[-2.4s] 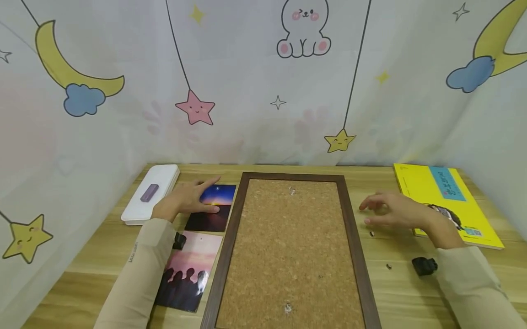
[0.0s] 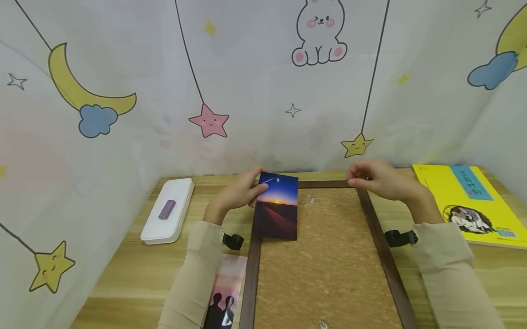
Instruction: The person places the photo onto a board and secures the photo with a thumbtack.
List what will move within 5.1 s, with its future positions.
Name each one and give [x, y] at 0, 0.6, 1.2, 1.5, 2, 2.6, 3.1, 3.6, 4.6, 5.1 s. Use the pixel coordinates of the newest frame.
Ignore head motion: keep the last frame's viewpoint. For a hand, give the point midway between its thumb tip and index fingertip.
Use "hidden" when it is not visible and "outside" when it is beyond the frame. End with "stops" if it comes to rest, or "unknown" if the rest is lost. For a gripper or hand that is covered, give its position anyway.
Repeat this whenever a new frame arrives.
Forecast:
blue sunset photo: [277, 206] [292, 212] [311, 218] [313, 222] stops
small metal thumbtack: [348, 182] [332, 184] [314, 192] [310, 199] [308, 202] [307, 202] [308, 201] stops
left hand: [266, 180] [275, 189] [291, 197] [294, 201] [294, 203] [294, 205] [294, 205] [294, 205] stops
right hand: [342, 183] [326, 183] [310, 191] [305, 198] [304, 202] [303, 203] [303, 202] [306, 201] [311, 205] [323, 207]

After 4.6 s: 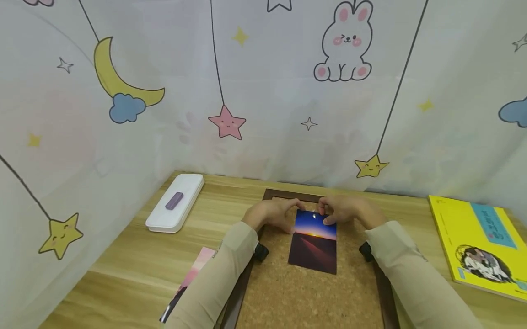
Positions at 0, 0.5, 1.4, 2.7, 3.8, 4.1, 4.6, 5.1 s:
pink photo of four silhouettes: [189, 281] [189, 281] [189, 281] [200, 293] [192, 309] [185, 308] [182, 306] [220, 298]
small metal thumbtack: hidden hidden [423, 312] [424, 310] [416, 300] [406, 290] [397, 278] [381, 264]
left hand: [295, 219] [296, 218] [277, 226] [213, 259] [193, 270] [187, 266] [187, 261] [221, 255]
right hand: [317, 218] [329, 222] [349, 238] [410, 302] [404, 298] [397, 289] [390, 279] [374, 265]

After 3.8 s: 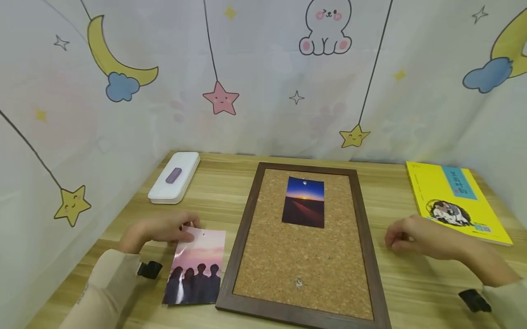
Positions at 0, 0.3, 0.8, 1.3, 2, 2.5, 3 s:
pink photo of four silhouettes: [196, 265] [190, 264] [187, 261] [221, 253] [275, 258] [298, 263] [304, 265]
small metal thumbtack: [390, 248] [381, 240] [374, 231] [360, 220] [329, 211] [311, 218] [301, 232]
left hand: [194, 235] [189, 231] [189, 226] [219, 220] [267, 223] [286, 228] [290, 230]
right hand: [380, 246] [373, 239] [368, 230] [354, 220] [325, 211] [306, 217] [296, 232]

